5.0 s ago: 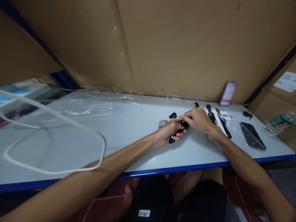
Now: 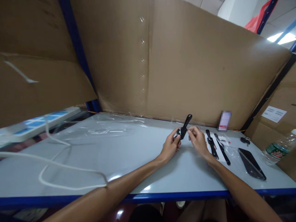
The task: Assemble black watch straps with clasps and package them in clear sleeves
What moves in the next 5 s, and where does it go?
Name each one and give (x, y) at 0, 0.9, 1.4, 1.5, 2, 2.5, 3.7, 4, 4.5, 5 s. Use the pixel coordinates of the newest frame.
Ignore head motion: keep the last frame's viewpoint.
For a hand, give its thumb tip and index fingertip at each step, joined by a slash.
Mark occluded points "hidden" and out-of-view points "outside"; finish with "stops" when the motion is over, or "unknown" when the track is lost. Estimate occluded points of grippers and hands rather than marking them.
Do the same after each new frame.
black watch strap: (183, 131) (184, 135) (184, 135) (184, 135) (184, 135) (185, 135) (182, 133) (181, 132) (185, 133) (198, 129)
left hand: (183, 134)/(183, 129) (183, 135)/(182, 129) (182, 136)/(180, 128) (183, 136)/(180, 128) (184, 136)/(182, 129) (184, 137)/(182, 129) (181, 136)/(182, 129) (180, 135)/(180, 128) (184, 136)/(182, 128) (173, 126)/(172, 117)
right hand: (188, 131)/(187, 133) (187, 134)/(182, 131) (188, 133)/(183, 131) (188, 133)/(183, 131) (187, 133)/(183, 131) (190, 132)/(184, 129) (194, 127)/(194, 125) (192, 131)/(190, 132) (183, 133)/(182, 137) (197, 125)/(196, 128)

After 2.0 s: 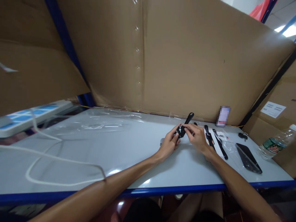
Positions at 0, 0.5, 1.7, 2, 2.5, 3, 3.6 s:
black watch strap: (182, 131) (183, 130) (180, 128) (178, 128) (185, 128) (202, 124) (194, 137)
left hand: (182, 132)/(180, 124) (182, 132)/(181, 125) (179, 131)/(180, 124) (178, 130)/(178, 123) (182, 132)/(180, 123) (170, 121)/(169, 112) (170, 132)/(173, 129)
right hand: (186, 129)/(181, 127) (189, 127)/(182, 124) (193, 122)/(192, 120) (190, 126)/(188, 127) (181, 129)/(180, 132) (195, 121)/(194, 124) (191, 134)/(191, 131)

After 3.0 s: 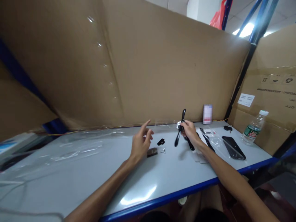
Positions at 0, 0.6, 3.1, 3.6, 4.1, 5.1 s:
black watch strap: (180, 128) (177, 141) stops
black watch strap: (207, 139) (207, 139) (208, 138) (191, 130) (146, 134) (145, 131)
left hand: (153, 130)/(151, 121) (157, 140)/(160, 137) (151, 143)/(156, 141) (162, 138)/(166, 138) (152, 129)/(152, 134) (146, 130)/(147, 132)
right hand: (179, 124)/(179, 127) (179, 138)/(179, 134) (203, 130)/(202, 130) (191, 118)/(194, 116) (163, 127)/(165, 127) (153, 155)/(152, 148)

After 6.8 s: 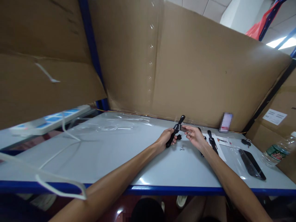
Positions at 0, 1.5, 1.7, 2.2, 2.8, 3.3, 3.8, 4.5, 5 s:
black watch strap: (177, 128) (180, 128) (180, 128) (173, 126) (173, 129) (177, 135) (179, 137) (168, 127) (177, 132)
small black clasp piece: (179, 137) (179, 137) (179, 137) (179, 137) (187, 132) (185, 128) (182, 133) hidden hidden
small flat metal plate: (182, 128) (181, 129) (181, 129) (174, 128) (175, 129) (181, 134) (177, 131) (172, 127) hidden
small metal pin: (182, 148) (182, 148) (182, 148) (182, 148) (182, 148) (182, 148) (182, 148) (181, 145) (185, 130)
left hand: (176, 130)/(177, 132) (181, 131)/(180, 136) (182, 131)/(180, 136) (177, 128)/(174, 130) (176, 130)/(175, 132) (177, 129)/(182, 139) (183, 136)/(181, 141) (172, 127)/(171, 129) (181, 131)/(179, 136)
right hand: (186, 129)/(184, 127) (182, 129)/(183, 130) (181, 129)/(183, 131) (183, 130)/(181, 129) (186, 134)/(187, 134) (186, 128)/(186, 128) (182, 132)/(183, 132) (182, 147)/(182, 146) (183, 130)/(186, 131)

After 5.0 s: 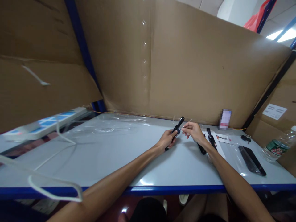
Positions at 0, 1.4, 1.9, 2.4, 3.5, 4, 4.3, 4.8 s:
black watch strap: (175, 131) (176, 137) (176, 137) (176, 137) (177, 137) (177, 137) (178, 135) (177, 129)
right hand: (181, 129)/(184, 129) (181, 133)/(181, 135) (177, 133)/(180, 138) (179, 131)/(182, 137) (179, 131)/(181, 136) (178, 131)/(180, 136) (183, 126)/(183, 131) (179, 134)/(180, 129)

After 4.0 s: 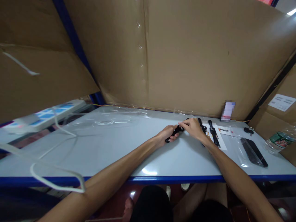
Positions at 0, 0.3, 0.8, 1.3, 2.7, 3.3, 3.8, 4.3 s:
black watch strap: (177, 129) (178, 127) (177, 121) (177, 121) (177, 123) (185, 134) (187, 134) hidden
clear plastic sleeve: hidden hidden hidden hidden hidden (128, 113) (111, 114) (174, 100)
left hand: (179, 125)/(181, 130) (178, 124)/(179, 129) (176, 119)/(177, 125) (176, 119)/(176, 130) (179, 120)/(179, 130) (152, 114)/(148, 110) (132, 114)/(131, 109) (172, 128)/(177, 126)
right hand: (179, 123)/(180, 128) (184, 118)/(184, 124) (179, 126)/(181, 121) (178, 126)/(180, 122) (178, 120)/(179, 124) (180, 129)/(182, 128) (185, 127)/(186, 128) unknown

